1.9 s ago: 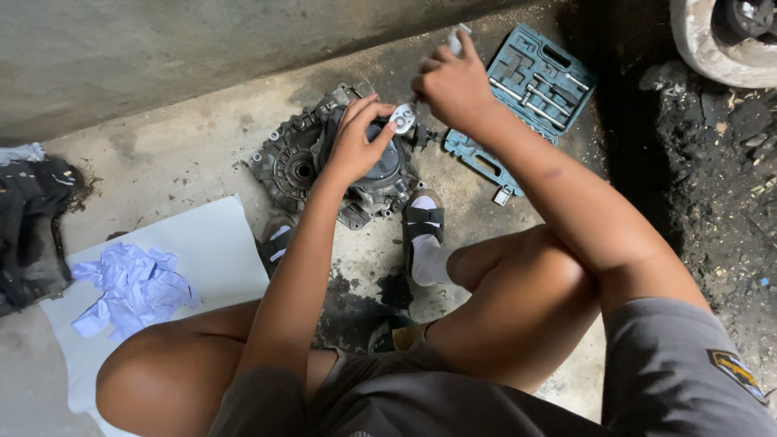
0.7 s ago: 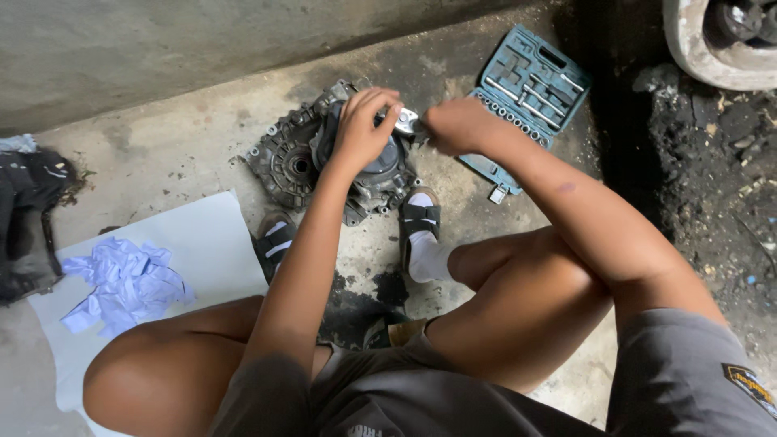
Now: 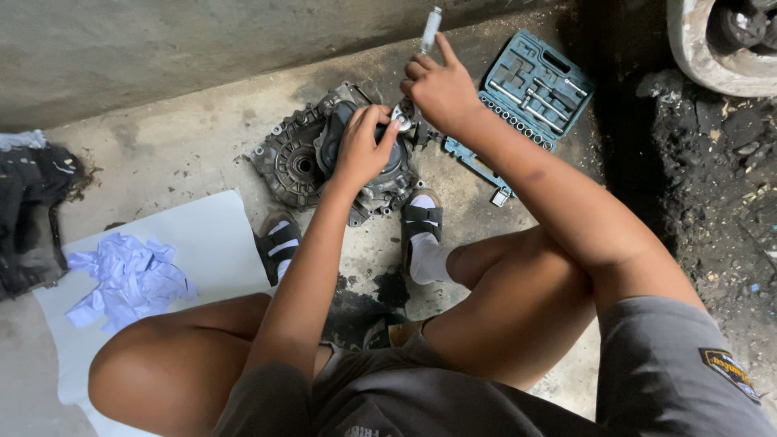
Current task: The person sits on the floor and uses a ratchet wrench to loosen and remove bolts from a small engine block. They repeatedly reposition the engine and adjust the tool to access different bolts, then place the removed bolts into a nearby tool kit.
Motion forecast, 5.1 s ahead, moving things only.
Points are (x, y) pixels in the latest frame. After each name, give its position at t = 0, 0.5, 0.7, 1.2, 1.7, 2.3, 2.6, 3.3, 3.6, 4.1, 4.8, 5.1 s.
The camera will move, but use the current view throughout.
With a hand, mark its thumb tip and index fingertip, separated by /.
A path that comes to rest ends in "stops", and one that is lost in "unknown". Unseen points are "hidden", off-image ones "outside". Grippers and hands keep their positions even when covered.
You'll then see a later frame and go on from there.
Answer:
chrome ratchet wrench: (407, 107) (413, 148) (419, 123) (422, 123) (421, 115) (415, 147) (419, 121) (412, 145) (420, 122) (421, 106) (441, 140) (437, 157)
left hand: (397, 121)/(386, 118) (404, 106)/(402, 106) (399, 117)/(395, 113) (397, 115)/(394, 112) (401, 120)/(390, 120) (405, 110)/(402, 107) (401, 114)/(394, 114) (400, 112)/(397, 110) (398, 117)/(392, 118) (394, 138)/(395, 112) (408, 139)/(411, 121) (413, 141)/(413, 128)
right hand: (424, 93)/(414, 91) (409, 165)/(422, 165) (437, 135)/(438, 129) (434, 138)/(437, 133) (441, 115)/(434, 117) (411, 159)/(423, 157) (436, 131)/(431, 127) (409, 160)/(420, 155) (433, 131)/(430, 125) (437, 108)/(422, 103) (445, 156)/(441, 141) (432, 170)/(438, 158)

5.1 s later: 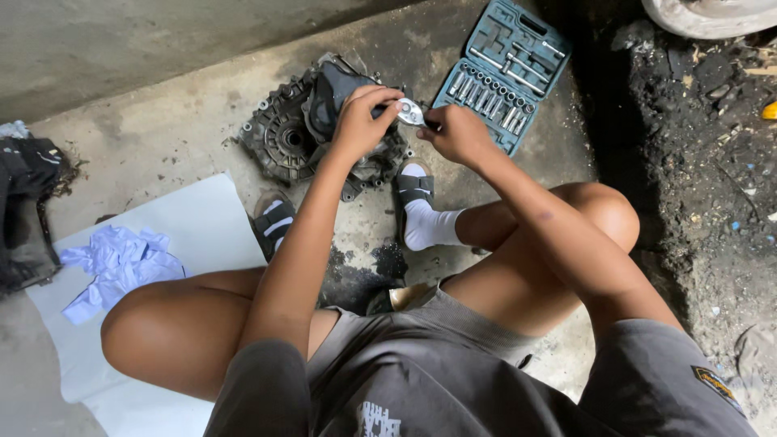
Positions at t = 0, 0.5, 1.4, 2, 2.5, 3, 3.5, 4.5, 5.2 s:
chrome ratchet wrench: (424, 121) (404, 133) (418, 106) (395, 148) (403, 103) (407, 151) (414, 103) (413, 101) (423, 117)
left hand: (399, 106)/(398, 94) (398, 103)/(401, 97) (395, 123)/(389, 116) (396, 110)/(404, 110) (390, 122)/(382, 118) (396, 117)/(400, 113) (399, 118)/(398, 105) (396, 111)/(389, 110) (399, 112)/(403, 105)
right hand: (420, 136)/(425, 124) (394, 141)/(402, 148) (426, 110)/(417, 103) (387, 164)/(396, 165) (417, 96)/(406, 93) (406, 167)/(416, 159) (424, 105)/(416, 93) (431, 100)/(423, 98) (434, 129)/(428, 120)

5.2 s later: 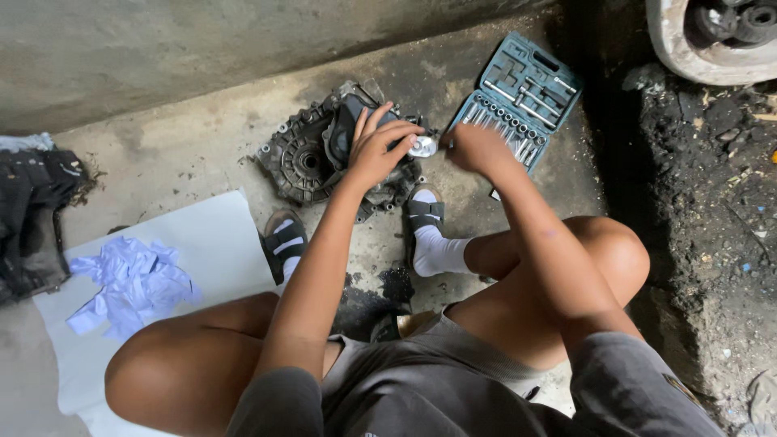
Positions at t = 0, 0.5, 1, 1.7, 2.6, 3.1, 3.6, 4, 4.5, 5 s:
chrome ratchet wrench: (437, 146) (426, 168) (434, 142) (421, 168) (409, 178) (433, 141) (431, 161) (435, 139) (435, 147) (438, 122)
left hand: (415, 141)/(419, 134) (414, 138)/(413, 139) (415, 139)/(416, 133) (417, 135)/(412, 136) (420, 135)/(410, 137) (411, 138)/(411, 135) (419, 141)/(412, 136) (411, 141)/(415, 131) (414, 138)/(416, 130) (406, 120)/(412, 113)
right hand: (447, 158)/(441, 148) (424, 189)/(433, 182) (444, 149)/(444, 145) (416, 190)/(429, 184) (396, 188)/(405, 198) (446, 146)/(443, 141) (438, 174)/(440, 171) (443, 150)/(445, 148) (443, 159)/(435, 154) (451, 133)/(442, 123)

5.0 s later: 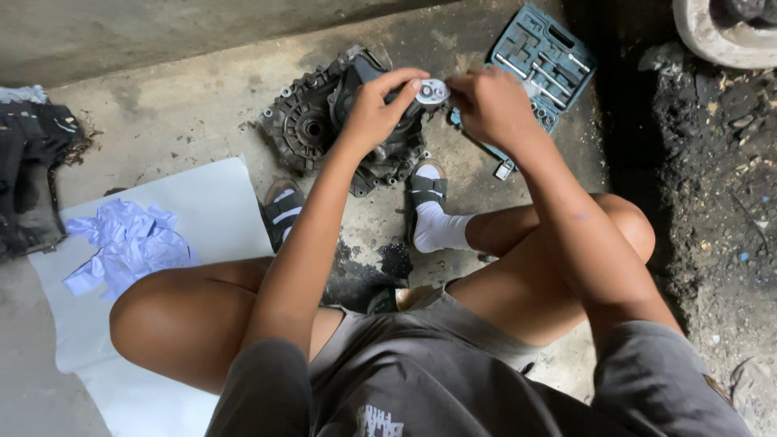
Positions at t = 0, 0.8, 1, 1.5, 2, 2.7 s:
chrome ratchet wrench: (447, 92) (408, 151) (387, 161) (403, 158) (404, 170) (407, 165)
left hand: (414, 88)/(420, 81) (396, 120)/(393, 108) (389, 123)/(385, 106) (387, 123)/(390, 120) (405, 117)/(399, 144) (398, 109)/(412, 123)
right hand: (460, 104)/(451, 94) (404, 155)/(402, 154) (390, 160)/(387, 160) (401, 158)/(398, 163) (415, 181)/(400, 186) (419, 175)/(420, 204)

